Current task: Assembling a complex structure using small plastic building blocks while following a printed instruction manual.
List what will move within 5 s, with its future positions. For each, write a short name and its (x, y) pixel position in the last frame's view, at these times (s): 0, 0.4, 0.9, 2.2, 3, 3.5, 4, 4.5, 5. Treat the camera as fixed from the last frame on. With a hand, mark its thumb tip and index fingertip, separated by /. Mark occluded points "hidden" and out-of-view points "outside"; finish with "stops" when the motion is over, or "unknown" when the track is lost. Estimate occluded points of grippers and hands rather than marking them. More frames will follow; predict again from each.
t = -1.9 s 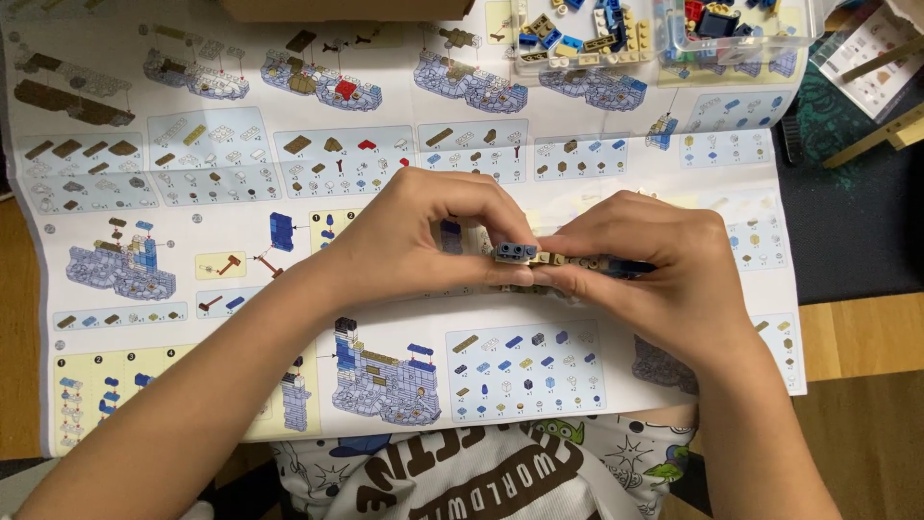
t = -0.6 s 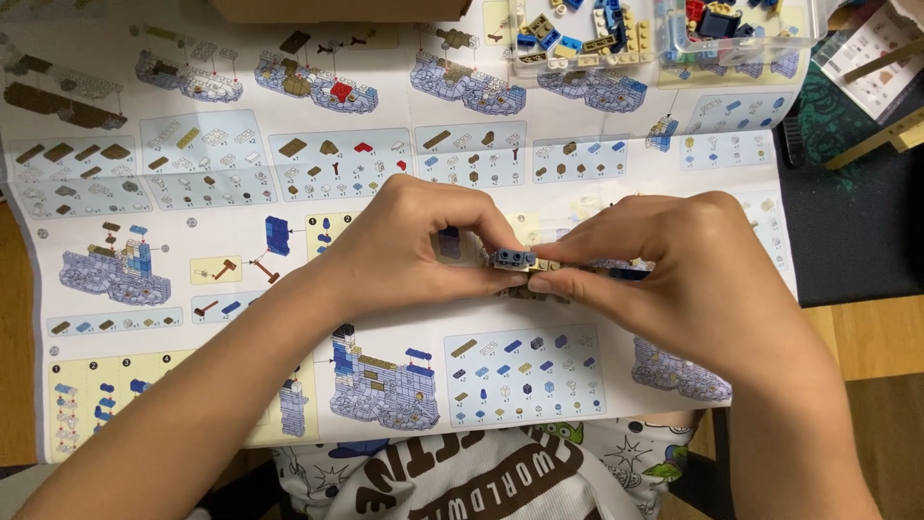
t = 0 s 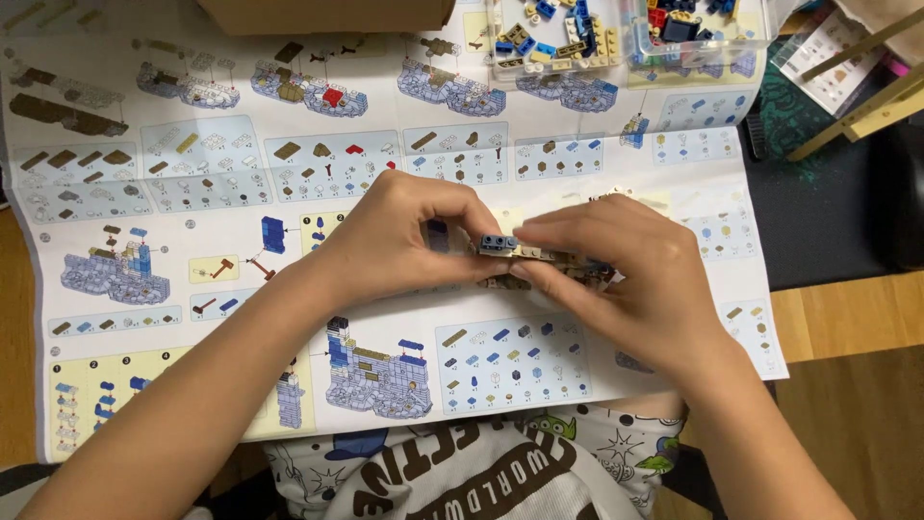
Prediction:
blue, tan and white block model: (537, 263) (535, 264) (532, 263) (552, 269) (557, 263) (554, 269) (555, 270) (542, 272) (542, 272)
left hand: (504, 275)/(505, 255) (503, 275)/(500, 256) (503, 275)/(501, 256) (530, 278)/(523, 264) (539, 271)/(534, 260) (532, 277)/(528, 269) (533, 279)/(538, 260) (525, 282)/(535, 265) (522, 283)/(532, 266)
right hand: (521, 272)/(519, 234) (538, 247)/(535, 245) (532, 254)/(533, 254) (719, 258)/(710, 251) (712, 255)/(702, 251) (718, 265)/(698, 261) (695, 249)/(674, 245) (685, 234)/(669, 225) (640, 205)/(636, 192)

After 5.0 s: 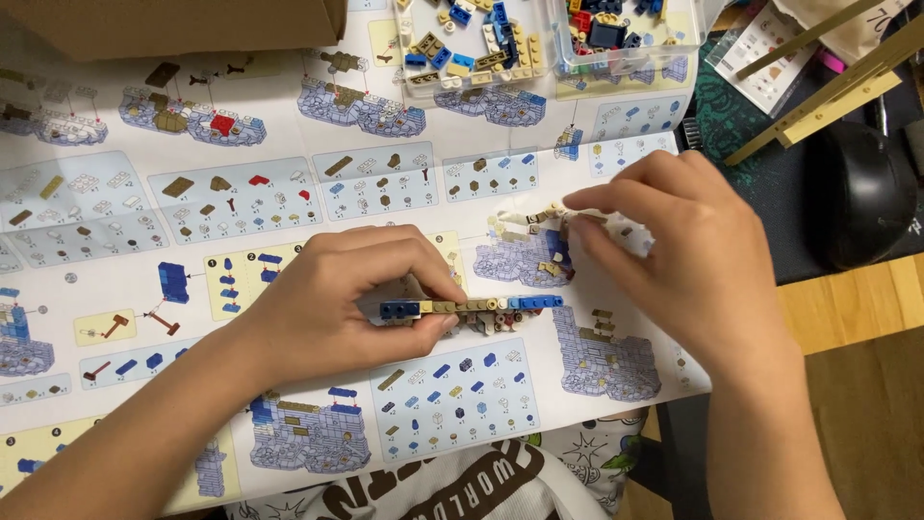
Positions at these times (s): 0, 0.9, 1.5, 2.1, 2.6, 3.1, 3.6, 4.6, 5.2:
blue, tan and white block model: (474, 309) (475, 309) (478, 319) (481, 320) (478, 306) (472, 304) (477, 321) (484, 290) (497, 313)
small dark tan block piece: hidden (573, 227) (577, 227) (489, 294) (485, 291) (482, 297) (489, 317) (514, 277) (493, 306)
left hand: (454, 323)/(462, 304) (457, 320)/(458, 305) (457, 317)/(471, 272) (470, 330)/(482, 277) (464, 313)/(468, 281) (462, 312)/(464, 282) (462, 331)/(469, 303) (460, 300)/(467, 272) (474, 325)/(478, 299)
right hand: (579, 222)/(574, 208) (582, 236)/(580, 224) (590, 230)/(589, 221) (500, 298)/(493, 286) (493, 304)/(487, 283) (486, 304)/(483, 289) (495, 326)/(492, 313) (529, 277)/(528, 277) (504, 314)/(505, 294)

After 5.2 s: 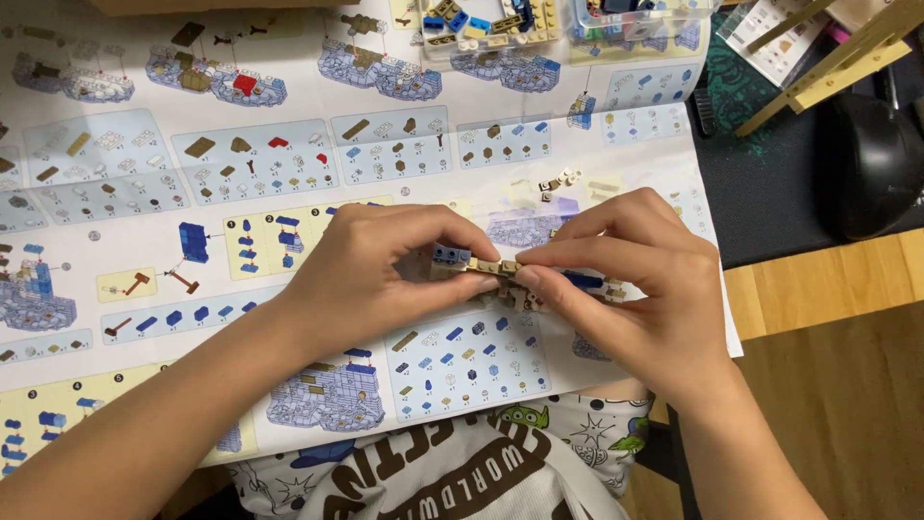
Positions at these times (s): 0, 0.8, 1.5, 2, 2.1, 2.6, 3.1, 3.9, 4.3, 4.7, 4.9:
blue, tan and white block model: (513, 276) (502, 274) (507, 273) (507, 272) (509, 274) (509, 271) (509, 275) (515, 281) (515, 281) (509, 285) (503, 292)
left hand: (489, 288)/(494, 261) (493, 278)/(501, 260) (497, 286)/(497, 260) (493, 285)/(498, 261) (493, 285)/(498, 261) (495, 283)/(499, 256) (499, 283)/(501, 268) (501, 287)/(499, 281) (502, 289)/(497, 277) (502, 292)/(537, 274) (496, 296)/(526, 288)
right hand: (521, 273)/(522, 253) (525, 281)/(517, 260) (522, 279)/(527, 280) (520, 270)/(522, 265) (522, 277)/(519, 266) (525, 278)/(515, 270) (518, 282)/(517, 277) (624, 215)/(624, 188) (603, 232)/(595, 209) (600, 233)/(590, 215) (603, 230)/(595, 208)

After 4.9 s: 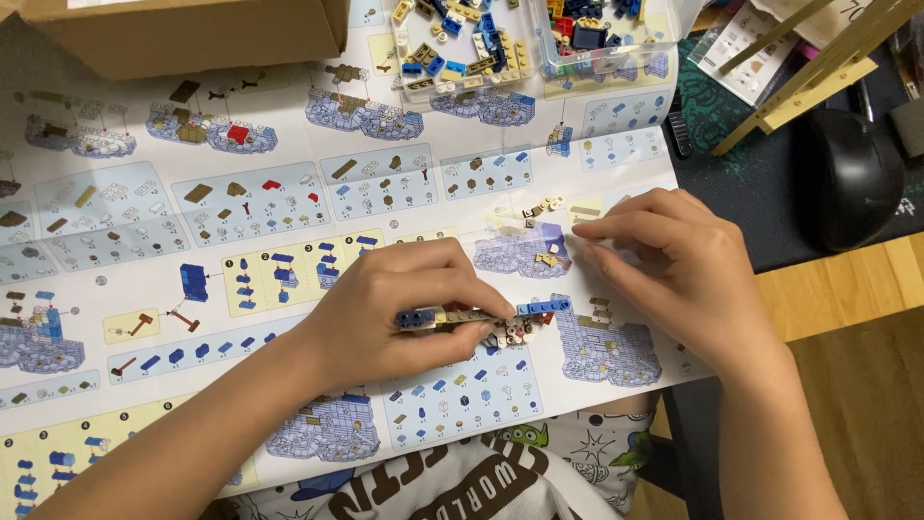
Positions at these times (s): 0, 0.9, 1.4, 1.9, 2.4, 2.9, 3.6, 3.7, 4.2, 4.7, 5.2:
blue, tan and white block model: (488, 319) (480, 295) (487, 292) (485, 294) (479, 287) (468, 304) (480, 299) (485, 300) (481, 304) (478, 302) (499, 262)
small white round block piece: (557, 202) (544, 218) (498, 277) (498, 286) (497, 265) (500, 276) (504, 290) (505, 292) hidden hidden hidden
left hand: (482, 322)/(510, 314) (481, 295)/(476, 263) (487, 300)/(484, 284) (486, 304)/(485, 291) (483, 293)/(479, 262) (459, 312)/(460, 290) (461, 314)/(458, 291) (461, 315)/(458, 292) (461, 309)/(471, 305) (460, 311)/(461, 311) (480, 266)/(497, 257)
right hand: (585, 253)/(577, 231) (553, 223)/(552, 221) (508, 285)/(497, 266) (513, 290)/(514, 275) (515, 268)/(502, 256) (477, 299)/(483, 288) (474, 322)/(477, 280) (487, 323)/(492, 272) (525, 296)/(502, 290) (512, 305)/(511, 299) (527, 258)/(517, 252)

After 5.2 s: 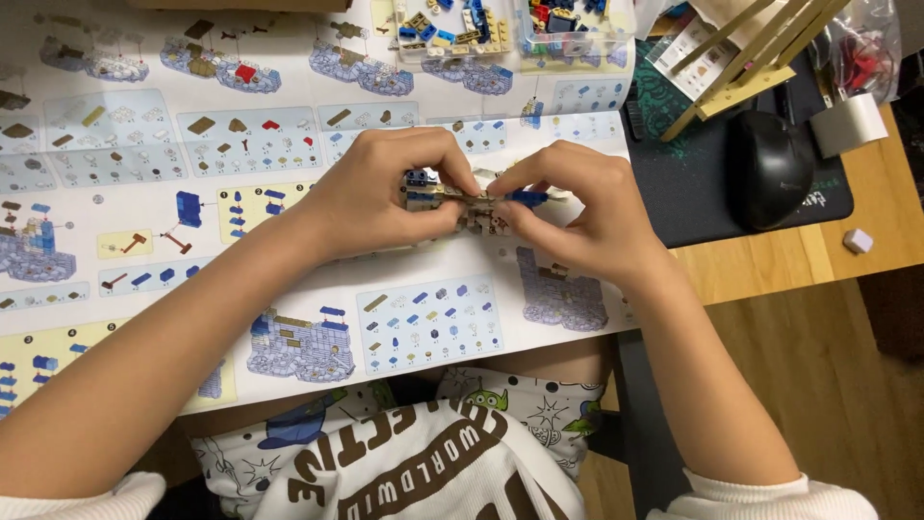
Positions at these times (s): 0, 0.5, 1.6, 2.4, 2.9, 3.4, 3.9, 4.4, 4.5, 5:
blue, tan and white block model: (476, 202) (476, 201) (477, 229) (368, 122) (366, 129) (385, 158) (378, 140) (350, 108) (341, 102) (337, 90)
small white round block piece: hidden hidden (494, 223) (394, 112) (393, 115) (409, 147) (401, 126) (369, 92) (357, 82) (356, 74)
small light tan block piece: hidden hidden (516, 166) (518, 168) (617, 124) (709, 242) (622, 197) (631, 189) (654, 168) (438, 217)
left hand: (460, 206)/(475, 197) (460, 205)/(478, 190) (455, 234)/(472, 222) (362, 130)/(346, 104) (365, 127)/(347, 106) (380, 156)/(373, 130) (371, 140)/(360, 118) (340, 114)/(326, 85) (329, 103)/(312, 77) (326, 99)/(311, 71)
right hand: (501, 200)/(492, 194) (496, 190)/(495, 188) (525, 169)/(524, 158) (530, 177)/(526, 162) (639, 116)/(620, 133) (734, 218)/(705, 261) (626, 203)/(636, 198) (622, 204)/(635, 189) (654, 182)/(661, 174) (459, 231)/(453, 215)

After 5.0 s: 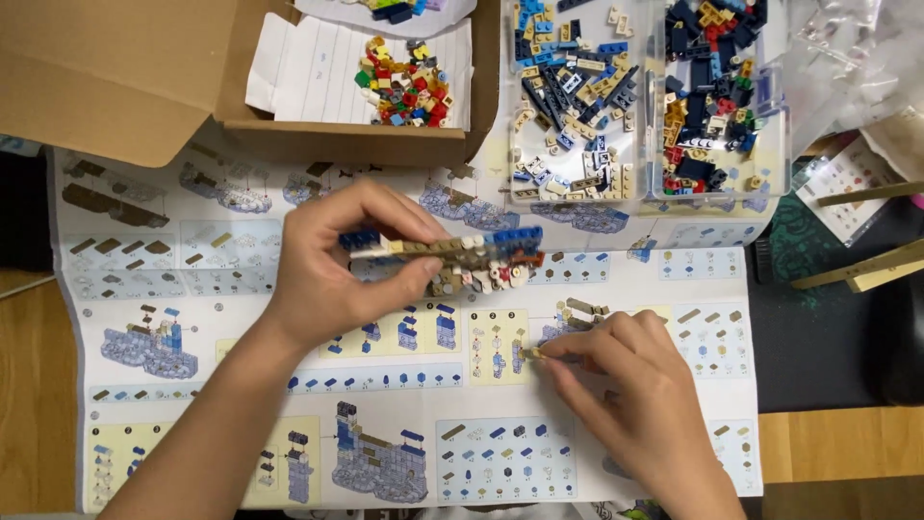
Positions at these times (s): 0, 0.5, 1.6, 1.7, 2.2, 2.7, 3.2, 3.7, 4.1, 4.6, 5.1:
blue, tan and white block model: (452, 257) (486, 285) (502, 309) (505, 313) (514, 372) (553, 423) (557, 410) (554, 414) (554, 416) (556, 409) (558, 406)
small white round block piece: (472, 241) (506, 274) (521, 300) (525, 310) (546, 365) (577, 426) (577, 411) (579, 415) hidden hidden hidden
small light tan block piece: (530, 352) (548, 338) stops
tiny brown block piece: hidden hidden hidden hidden (700, 332) (690, 337) (689, 335) (596, 408) (566, 414) (570, 416) (567, 409)
left hand: (440, 263)/(430, 241) (467, 296)/(459, 289) (482, 314)/(482, 312) (487, 315)/(489, 311) (508, 375)/(494, 357) (536, 432)/(535, 423) (533, 418)/(536, 410) (536, 421)/(544, 412) (536, 421)/(543, 411) (537, 413)/(543, 406) (539, 404)/(543, 393)
right hand: (549, 369)/(546, 349) (642, 232)/(637, 217) (682, 151)/(651, 161) (692, 210)/(705, 228) (701, 337)/(707, 325) (692, 346)/(702, 331) (693, 341)/(702, 323) (603, 415)/(603, 390) (563, 425)/(568, 400) (568, 437)/(566, 408) (579, 418)/(570, 401)

